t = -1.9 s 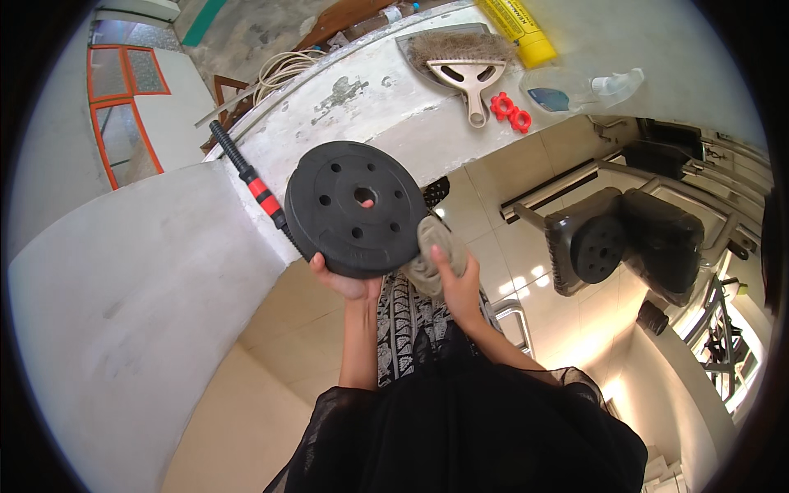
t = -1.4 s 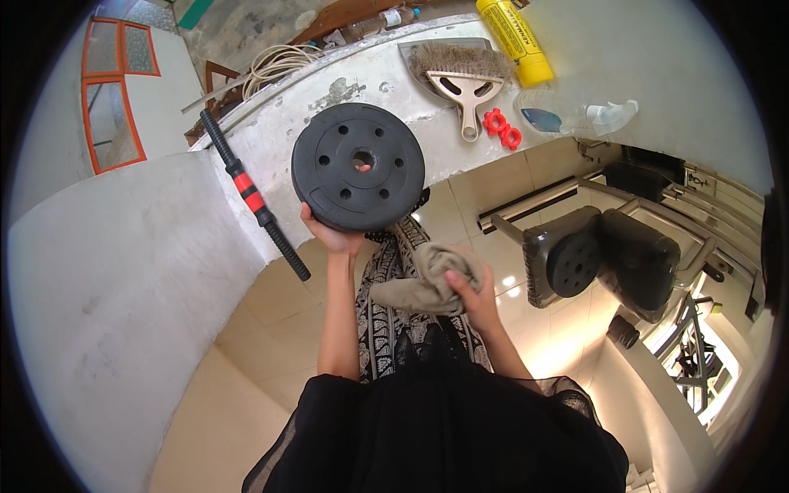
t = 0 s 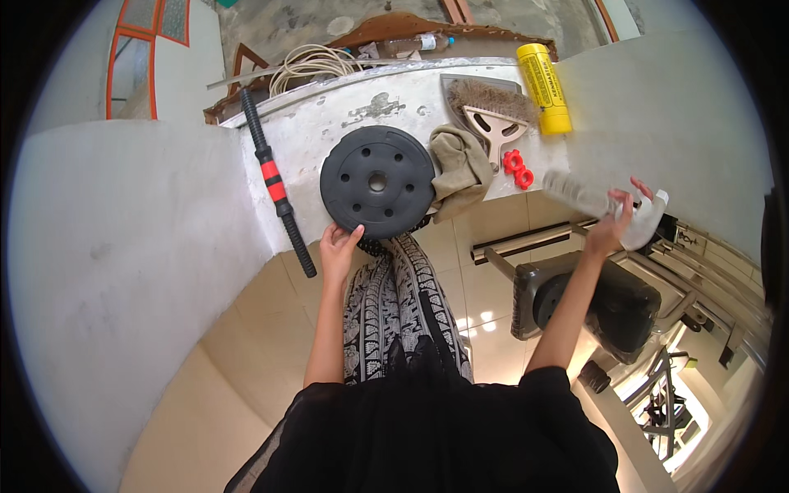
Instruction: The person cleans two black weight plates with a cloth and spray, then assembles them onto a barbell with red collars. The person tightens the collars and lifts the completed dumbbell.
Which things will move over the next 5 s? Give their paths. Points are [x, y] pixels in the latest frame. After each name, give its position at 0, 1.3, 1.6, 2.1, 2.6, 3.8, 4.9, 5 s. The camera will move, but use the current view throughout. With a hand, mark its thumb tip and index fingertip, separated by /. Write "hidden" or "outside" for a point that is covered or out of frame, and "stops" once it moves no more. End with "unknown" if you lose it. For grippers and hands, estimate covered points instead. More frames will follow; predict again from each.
beige cleaning cloth: [460, 170] [460, 170] [460, 170] [460, 170] [460, 170] [448, 157] [385, 204] [384, 208]
clear spray bottle: [602, 203] [425, 255] [427, 237] [468, 264] [548, 243] [581, 163] stops
right hand: [627, 192]/[637, 183] [385, 241]/[395, 237] [396, 214]/[401, 214] [450, 242]/[451, 244] [567, 217]/[568, 207] [453, 160]/[456, 139] [354, 157]/[345, 147] [342, 207]/[330, 199]

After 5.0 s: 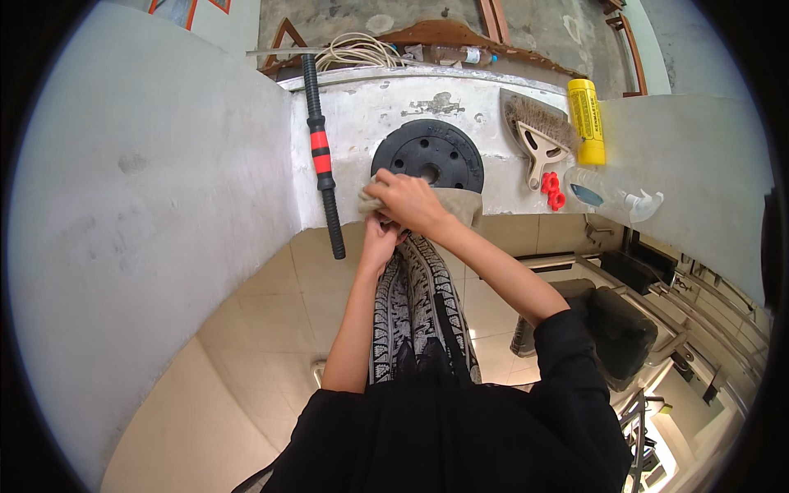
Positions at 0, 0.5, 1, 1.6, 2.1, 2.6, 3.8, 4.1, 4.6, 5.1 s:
black round weight plate: [428, 173] [426, 174] [427, 174] [419, 173] [416, 174] [420, 174] [417, 172] [427, 186] [430, 197] [422, 200]
beige cleaning cloth: [432, 205] [433, 206] [440, 227] [441, 180] [421, 187] [434, 190] [431, 179] [439, 212] [434, 293] [497, 202]
left hand: [399, 217]/[384, 201] [396, 218]/[383, 206] [375, 209]/[383, 203] [382, 206]/[384, 205] [379, 205]/[380, 206] [382, 206]/[385, 207] [380, 206]/[380, 206] [379, 208]/[380, 209] [381, 206]/[374, 205] [390, 221]/[375, 209]
right hand: [384, 196]/[373, 186] [398, 215]/[389, 197] [421, 235]/[419, 207] [442, 162]/[445, 145] [409, 131]/[412, 113] [439, 181]/[442, 160] [461, 131]/[469, 121] [477, 191]/[488, 184] [457, 283]/[453, 267] [517, 200]/[536, 187]

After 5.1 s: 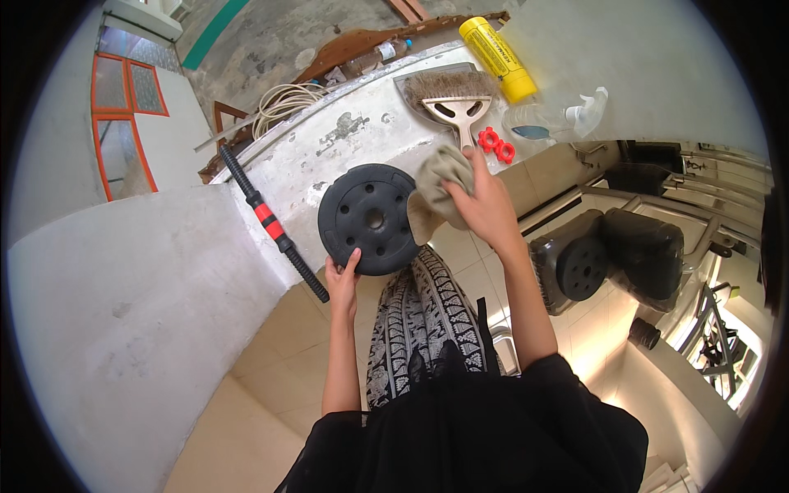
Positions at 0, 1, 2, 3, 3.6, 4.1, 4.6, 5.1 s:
black round weight plate: [374, 219] [375, 312] [571, 273] [587, 276] stops
beige cleaning cloth: [440, 189] [405, 168] stops
black and red dumbbell bar: [269, 221] [269, 221] [269, 221] [269, 221] [266, 219] [324, 206] [343, 212] [334, 213]
left hand: [357, 250]/[344, 244] [356, 337]/[330, 330] [555, 273]/[541, 256] [351, 257]/[321, 248] [306, 261]/[292, 257] [351, 266]/[338, 258] [365, 268]/[350, 261] [367, 277]/[361, 269]
right hand: [446, 182]/[463, 157] [403, 310]/[391, 310] [574, 295]/[567, 301] [531, 252]/[544, 237] [552, 102]/[598, 105] [546, 127]/[592, 138] [463, 153]/[468, 120] [475, 154]/[480, 131]

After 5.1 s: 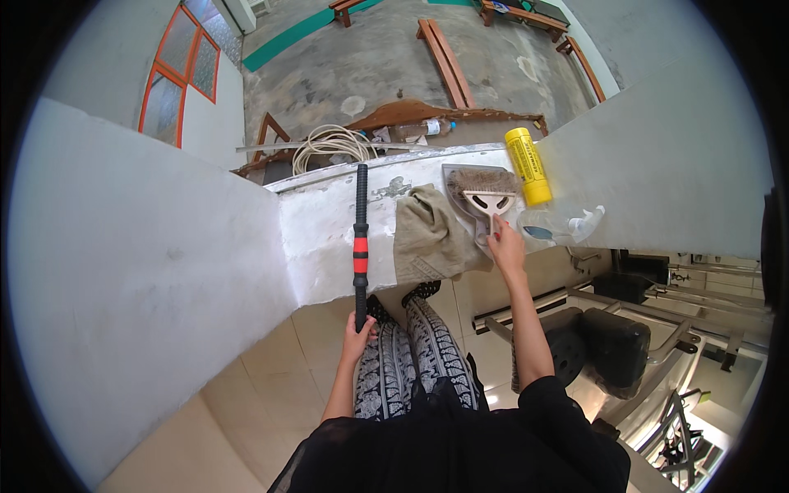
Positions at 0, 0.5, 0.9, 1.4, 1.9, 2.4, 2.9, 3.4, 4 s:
black and red dumbbell bar: [361, 255] [358, 253] [359, 251] [348, 250] [339, 254] [333, 263] [333, 273] [330, 273] [345, 263]
beige hand brush: [488, 198] [424, 214] [374, 150] [363, 149] [343, 166] [346, 156] [311, 175] [384, 125] [490, 194]
left hand: [371, 318]/[366, 310] [356, 315]/[367, 310] [349, 313]/[366, 306] [344, 313]/[356, 307] [329, 319]/[346, 310] [328, 326]/[345, 316] [329, 335]/[342, 328] [324, 333]/[336, 321] [351, 331]/[343, 317]
right hand: [488, 239]/[497, 222] [461, 216]/[466, 208] [386, 156]/[398, 149] [375, 145]/[383, 140] [368, 169]/[373, 166] [365, 152]/[372, 145] [336, 172]/[347, 161] [425, 135]/[435, 134] [488, 220]/[492, 220]

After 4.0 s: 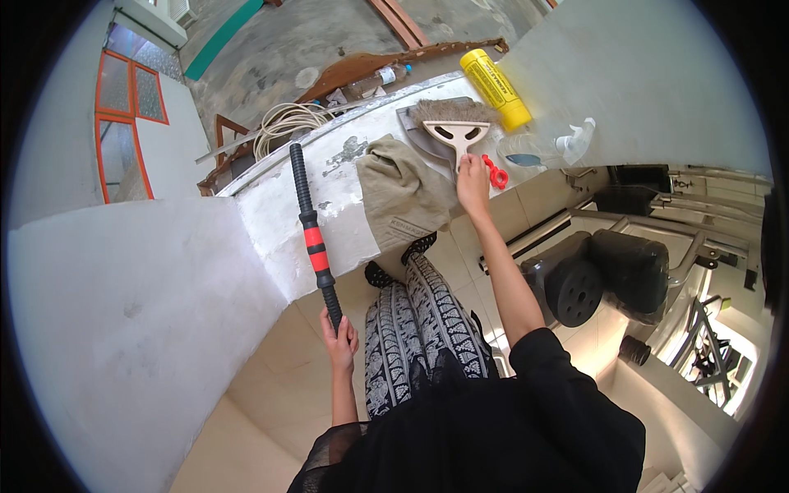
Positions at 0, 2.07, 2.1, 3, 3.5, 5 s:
clear spray bottle: [547, 149] [410, 268] [411, 265] [420, 233] [417, 254] [543, 155]
black and red dumbbell bar: [316, 249] [343, 223] [342, 224] [343, 238] [348, 241] [352, 245]
left hand: [344, 317]/[333, 304] [340, 293]/[341, 276] [342, 293]/[341, 277] [344, 308]/[334, 296] [343, 312]/[340, 299] [352, 301]/[362, 297]
right hand: [462, 158]/[466, 156] [386, 264]/[390, 257] [385, 260]/[389, 252] [395, 213]/[400, 208] [391, 244]/[398, 236] [449, 200]/[497, 171]

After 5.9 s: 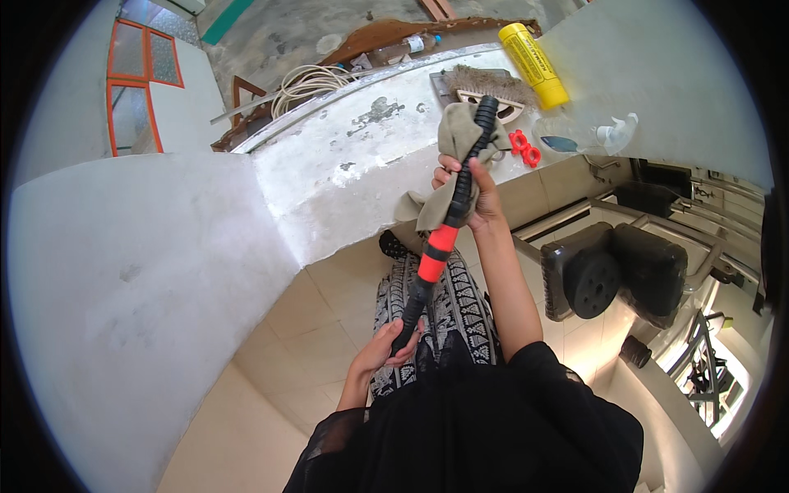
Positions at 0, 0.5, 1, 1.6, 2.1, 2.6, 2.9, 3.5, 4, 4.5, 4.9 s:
beige cleaning cloth: [459, 154] [549, 134] [430, 134] [452, 131] [510, 190] [516, 218] [451, 191] [440, 212] [519, 355] [505, 324] [504, 360]
black and red dumbbell bar: [436, 253] [414, 292] [398, 271] [401, 279] [427, 269] [354, 256] [436, 232] [427, 261] [508, 396] [542, 445] [550, 411]
left hand: [397, 317]/[422, 331] [366, 351]/[391, 364] [369, 346]/[377, 352] [380, 351]/[389, 358] [392, 341]/[389, 333] [349, 332]/[359, 330] [412, 326]/[432, 329] [315, 121]/[361, 96] unknown
right hand: [472, 158]/[459, 166] [569, 128]/[542, 109] [429, 161]/[437, 146] [442, 150]/[450, 143] [561, 184]/[525, 159] [534, 257]/[515, 221] [444, 242]/[436, 208] [421, 245]/[413, 217] [436, 397]/[514, 280] [490, 301]/[426, 267] [530, 285]/[428, 294]

